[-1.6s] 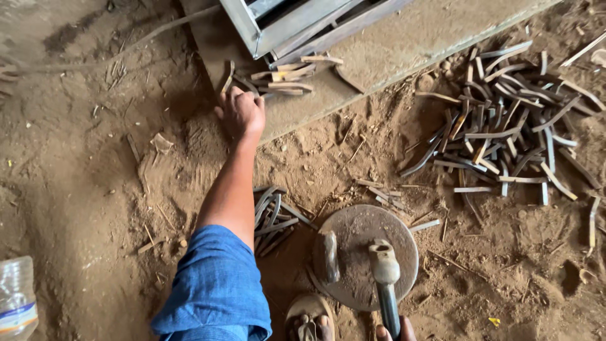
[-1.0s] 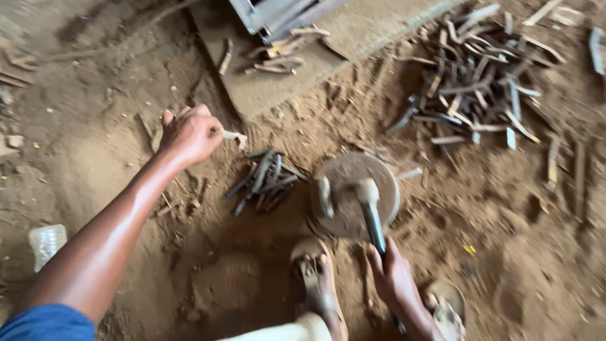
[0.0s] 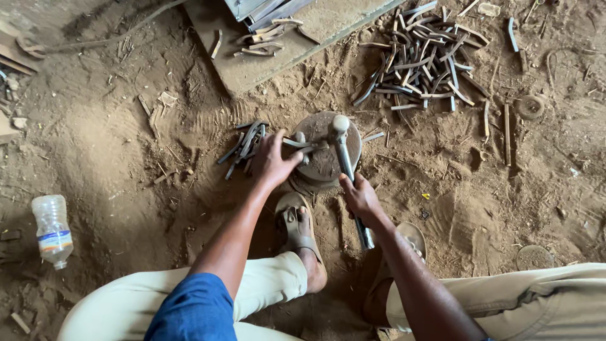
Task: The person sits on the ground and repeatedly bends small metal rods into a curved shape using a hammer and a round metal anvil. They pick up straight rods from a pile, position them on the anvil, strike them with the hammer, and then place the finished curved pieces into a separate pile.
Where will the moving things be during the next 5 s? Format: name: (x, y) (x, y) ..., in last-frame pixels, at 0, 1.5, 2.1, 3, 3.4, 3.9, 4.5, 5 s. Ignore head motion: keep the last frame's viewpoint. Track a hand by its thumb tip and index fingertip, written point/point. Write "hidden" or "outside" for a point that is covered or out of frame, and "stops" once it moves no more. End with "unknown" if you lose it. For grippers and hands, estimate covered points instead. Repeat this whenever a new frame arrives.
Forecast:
ball-peen hammer: (347, 170) (343, 168) (338, 175) (402, 128) (342, 171) (351, 175) (347, 177) (348, 205)
pair of short metal rods: (297, 146) (305, 144) (301, 137) (310, 146) (302, 140) (287, 142) (225, 137) hidden
left hand: (301, 153)/(283, 127) (302, 141)/(293, 136) (295, 138)/(290, 140) (305, 144)/(302, 146) (301, 139)/(296, 142) (279, 136)/(279, 145) (225, 132)/(211, 130) (246, 74)/(234, 59)
right hand: (343, 177)/(345, 183) (341, 175)/(339, 182) (335, 183)/(335, 194) (373, 164)/(368, 165) (339, 184)/(345, 194) (347, 177)/(345, 192) (342, 185)/(346, 193) (343, 219)/(350, 222)

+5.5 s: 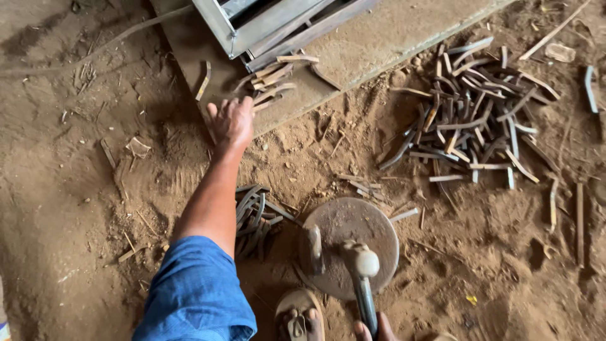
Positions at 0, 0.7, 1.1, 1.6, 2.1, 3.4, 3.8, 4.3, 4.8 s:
ball-peen hammer: (365, 298) (360, 265) (392, 270) (396, 282) (398, 266) (395, 272) (371, 274) (420, 275) (444, 269)
short rusty metal rod: (256, 107) (312, 232) (324, 230) (325, 228) (322, 232) (330, 235) (326, 231) (330, 234) (328, 239)
left hand: (246, 112)/(247, 110) (300, 211)/(293, 212) (311, 208)/(301, 208) (316, 208)/(303, 214) (310, 211)/(306, 216) (313, 213)/(308, 222) (323, 214)/(312, 218) (316, 215)/(306, 226) (317, 214)/(301, 224)
right hand: (359, 315)/(364, 310) (354, 279)/(355, 277) (392, 276)/(379, 282) (393, 283)/(377, 286) (379, 290)/(382, 283) (391, 287)/(389, 282) (374, 281)/(378, 276) (399, 297)/(394, 290) (407, 312)/(408, 299)

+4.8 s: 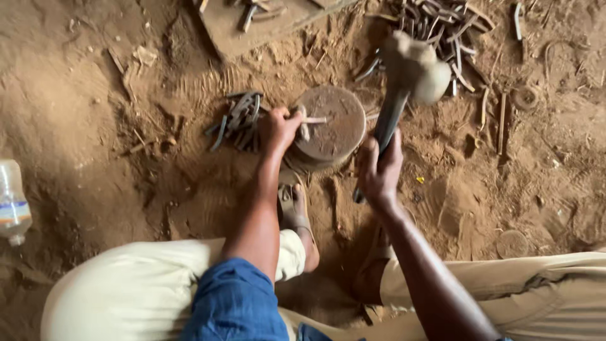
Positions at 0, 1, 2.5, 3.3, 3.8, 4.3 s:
ball-peen hammer: (392, 112) (354, 153) (356, 136) (331, 155) (378, 121) (359, 154)
short rusty metal rod: (311, 120) (284, 101) (316, 118) (306, 126) (317, 121) (309, 117)
left hand: (302, 111)/(288, 121) (273, 100)/(274, 119) (304, 111)/(299, 122) (305, 111)/(299, 116) (302, 114)/(299, 122) (297, 109)/(289, 120)
right hand: (366, 145)/(368, 144) (346, 159)/(352, 166) (351, 150)/(351, 151) (333, 169)/(341, 168) (361, 144)/(360, 141) (354, 162)/(357, 168)

